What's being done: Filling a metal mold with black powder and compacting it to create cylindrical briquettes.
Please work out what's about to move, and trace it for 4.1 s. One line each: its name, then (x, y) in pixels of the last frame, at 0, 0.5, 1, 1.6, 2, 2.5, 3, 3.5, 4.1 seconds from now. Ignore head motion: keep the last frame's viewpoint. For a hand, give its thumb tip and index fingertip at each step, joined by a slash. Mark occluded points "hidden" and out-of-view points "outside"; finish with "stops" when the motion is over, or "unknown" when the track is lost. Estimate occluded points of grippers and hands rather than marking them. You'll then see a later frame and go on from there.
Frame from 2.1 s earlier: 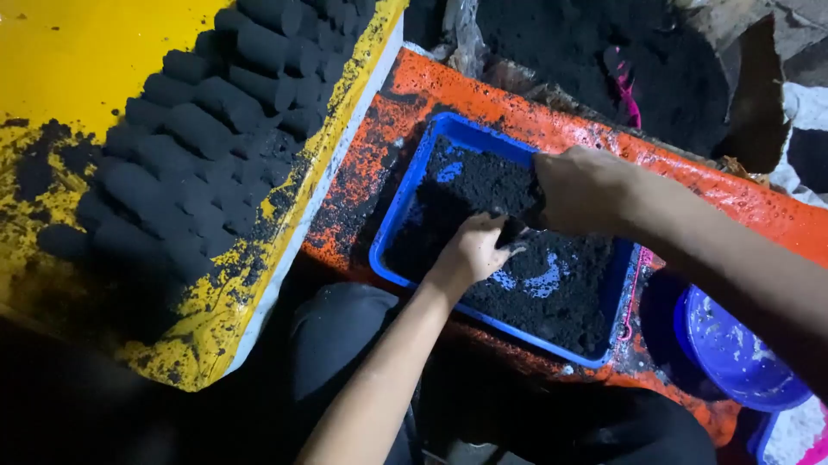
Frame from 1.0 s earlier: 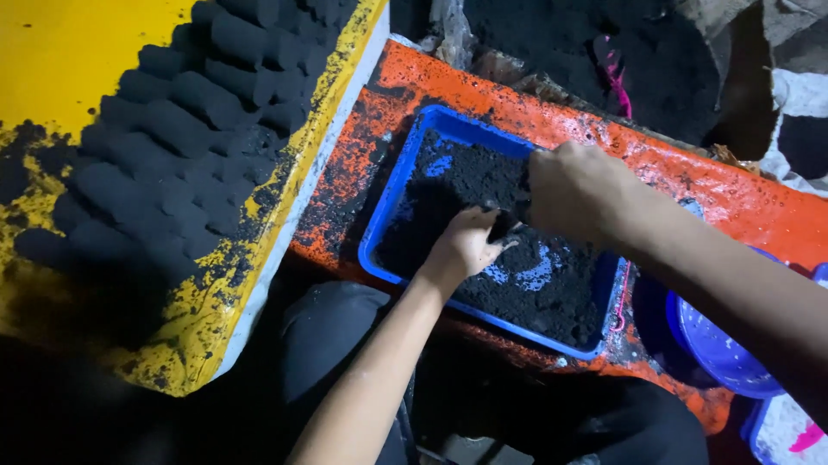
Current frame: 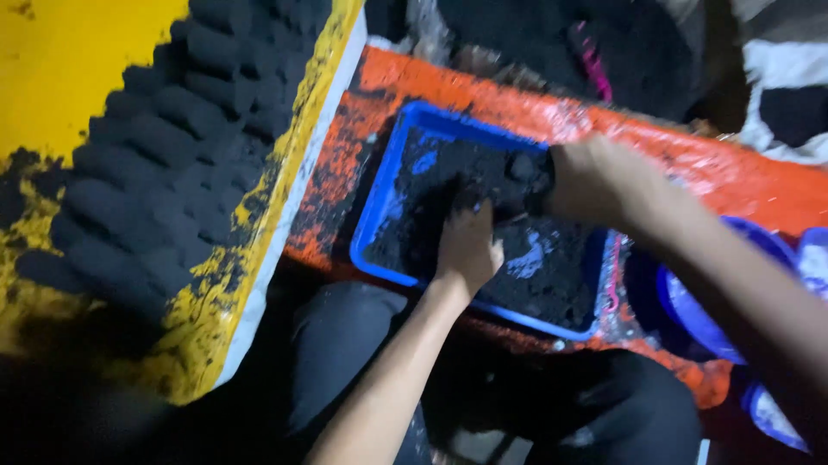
metal tube mold: (498, 213) (512, 219) (499, 229) (504, 229) (509, 234) (511, 238) (512, 234) (526, 239) (562, 286)
black plunger rod: (540, 194) (575, 291) (518, 304) (532, 305) (535, 312) (535, 312) (532, 306) (539, 305) (543, 359)
short black briquette: hidden hidden hidden hidden (506, 186) (506, 184) (508, 180) (518, 182) (583, 223)
left hand: (503, 237)/(487, 197) (496, 194)/(481, 177) (515, 185)/(508, 205) (524, 210)/(506, 219) (530, 207)/(510, 218) (532, 210)/(512, 218) (533, 211)/(525, 208) (552, 211)/(531, 230) (600, 267)/(583, 274)
right hand: (537, 199)/(559, 179) (561, 284)/(574, 271) (513, 329)/(546, 288) (527, 321)/(536, 338) (531, 311)/(533, 333) (530, 309)/(528, 324) (534, 311)/(523, 310) (535, 307)/(523, 305) (627, 243)/(598, 234)

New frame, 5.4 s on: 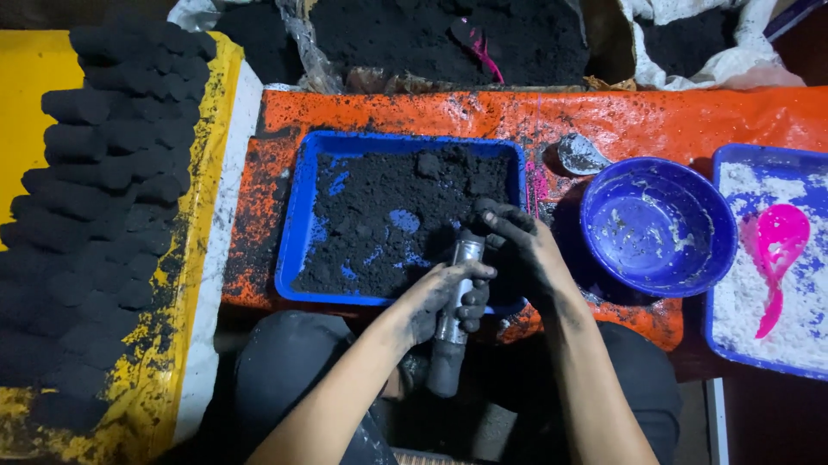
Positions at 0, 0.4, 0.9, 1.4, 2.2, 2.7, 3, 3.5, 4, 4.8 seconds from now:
metal tube mold: (459, 289) (452, 282) (369, 213) (370, 192) (365, 190) (349, 200) (347, 196) (349, 181) (423, 208) (431, 183)
black plunger rod: (445, 367) (444, 359) (393, 279) (392, 251) (389, 233) (398, 242) (435, 246) (444, 218) (502, 206) (521, 160)
short black briquette: (481, 216) (487, 219) (456, 196) (448, 189) hidden hidden hidden hidden hidden hidden
left hand: (493, 271)/(484, 277) (482, 257)/(473, 267) (386, 186)/(381, 197) (385, 166)/(377, 178) (352, 153)/(331, 157) (326, 157)/(332, 158) (315, 143)/(324, 159) (306, 123)/(310, 140) (402, 177)/(412, 184) (409, 182)/(419, 173)
right hand: (483, 212)/(481, 208) (482, 207)/(473, 203) (439, 193)/(435, 192) (435, 201)/(436, 185) (381, 233)/(384, 257) (399, 228)/(390, 260) (440, 266)/(438, 255) (471, 208)/(466, 249) (489, 219)/(523, 173) (548, 153)/(569, 131)

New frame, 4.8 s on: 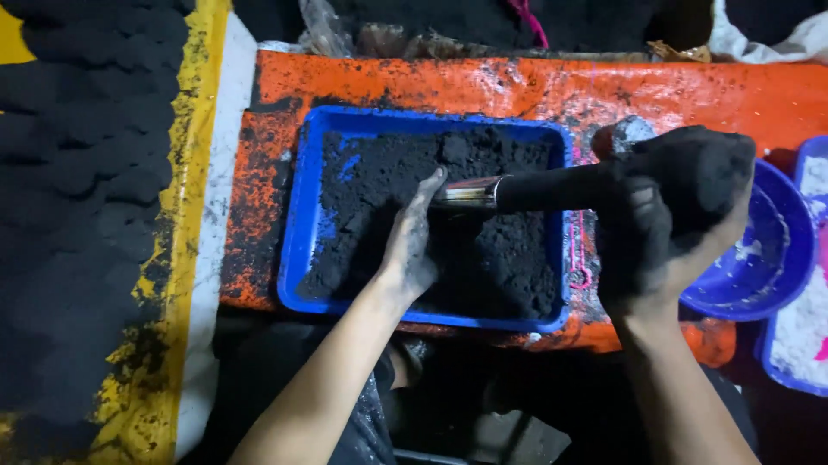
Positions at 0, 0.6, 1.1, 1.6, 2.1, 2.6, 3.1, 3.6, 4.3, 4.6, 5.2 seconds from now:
metal tube mold: (466, 195) (500, 201) (484, 196) (477, 192) (455, 249) (440, 223) (431, 203) (426, 216) (402, 203) (413, 199) (442, 227)
black plunger rod: (602, 185) (660, 154) (608, 204) (603, 169) (572, 178) (546, 159) (609, 124) (535, 150) (518, 151) stops
left hand: (434, 186)/(444, 170) (458, 188)/(498, 193) (454, 171)/(475, 181) (489, 233)/(490, 174) (460, 266)/(471, 270) (455, 243)/(454, 236) (435, 216)/(434, 181) (465, 214)/(462, 199) (436, 191)/(434, 183) (428, 196)/(434, 179) (435, 221)/(459, 203)
right hand: (649, 182)/(679, 150) (725, 131)/(691, 131) (645, 242)/(771, 181) (641, 155)/(669, 130) (642, 133)/(611, 146) (600, 115)/(603, 118) (691, 90)/(650, 112) (522, 171)/(577, 104) (436, 226)/(438, 177) (452, 224)/(459, 175) (453, 266)/(461, 251)

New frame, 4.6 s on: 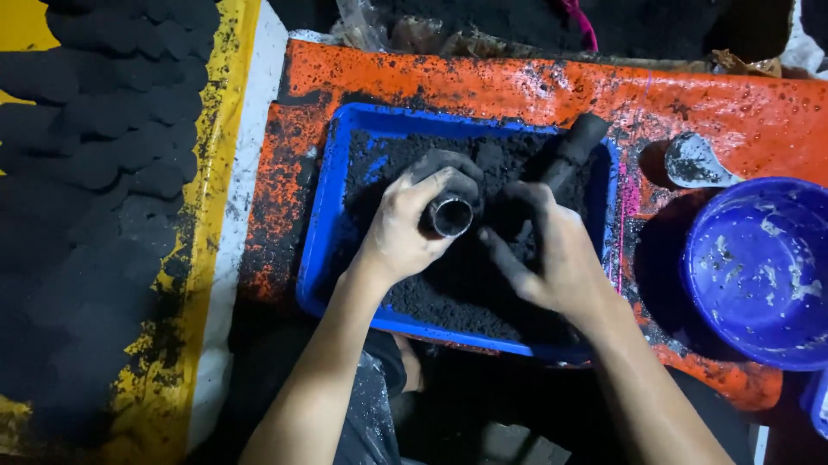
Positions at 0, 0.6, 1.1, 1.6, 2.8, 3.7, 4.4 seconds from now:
metal tube mold: (449, 217) (475, 245) (441, 190) (444, 206) (438, 190) (440, 195) (397, 163)
left hand: (466, 214)/(474, 197) (468, 238)/(497, 221) (442, 201)/(451, 164) (431, 207)/(468, 176) (446, 197)/(440, 158) (469, 202)/(460, 186) (437, 165)/(428, 151)
right hand: (489, 246)/(501, 194) (482, 285)/(493, 269) (509, 221)/(512, 206) (434, 270)/(453, 206) (427, 325)/(417, 293) (491, 234)/(504, 221) (482, 220)/(494, 164)

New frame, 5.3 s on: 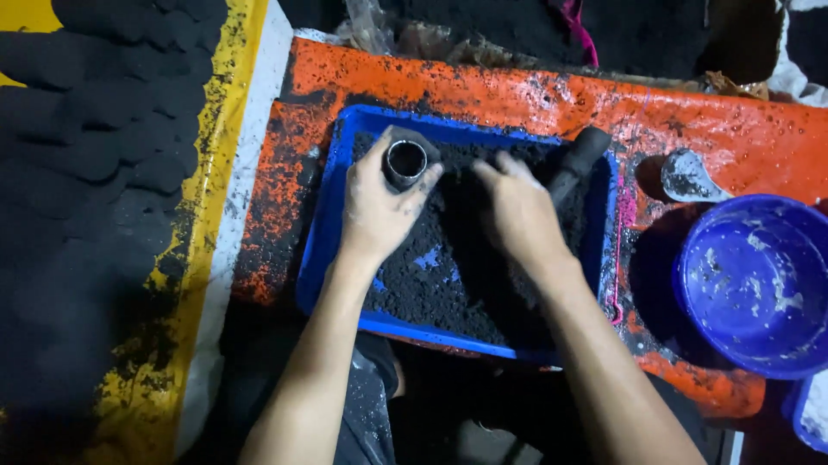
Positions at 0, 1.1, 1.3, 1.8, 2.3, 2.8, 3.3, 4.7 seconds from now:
metal tube mold: (405, 163) (368, 142) (373, 141) (473, 68) (534, 66) (420, 162) (397, 170) (382, 146)
left hand: (437, 171)/(429, 158) (413, 149)/(389, 123) (417, 148)/(400, 129) (521, 78)/(506, 63) (577, 84)/(563, 63) (470, 172)/(454, 153) (447, 177)/(430, 157) (434, 152)/(419, 138)
right hand: (491, 212)/(480, 169) (380, 241)/(389, 189) (415, 251)/(406, 236) (429, 312)/(481, 196) (431, 361)/(503, 196) (469, 269)/(474, 205) (413, 254)/(402, 242) (411, 235)/(444, 167)

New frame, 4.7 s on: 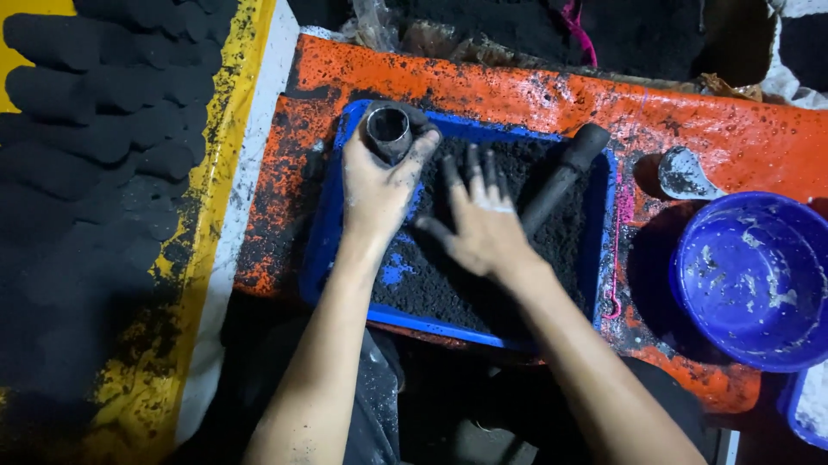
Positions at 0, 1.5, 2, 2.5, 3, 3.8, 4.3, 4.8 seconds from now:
metal tube mold: (388, 130) (397, 130) (458, 167) (503, 206) (510, 215) (493, 215) stops
left hand: (438, 136)/(424, 123) (443, 137)/(428, 125) (494, 186)/(474, 164) (516, 226)/(516, 194) (522, 238)/(514, 191) (498, 244)/(502, 203) (497, 243)/(510, 202) (503, 237)/(502, 200)
right hand: (414, 223)/(446, 157) (448, 288)/(418, 250) (521, 194)/(517, 172) (521, 171)/(525, 155) (575, 220)/(577, 183) (415, 299)/(407, 274) (445, 311)/(445, 300) (564, 231)/(554, 223)

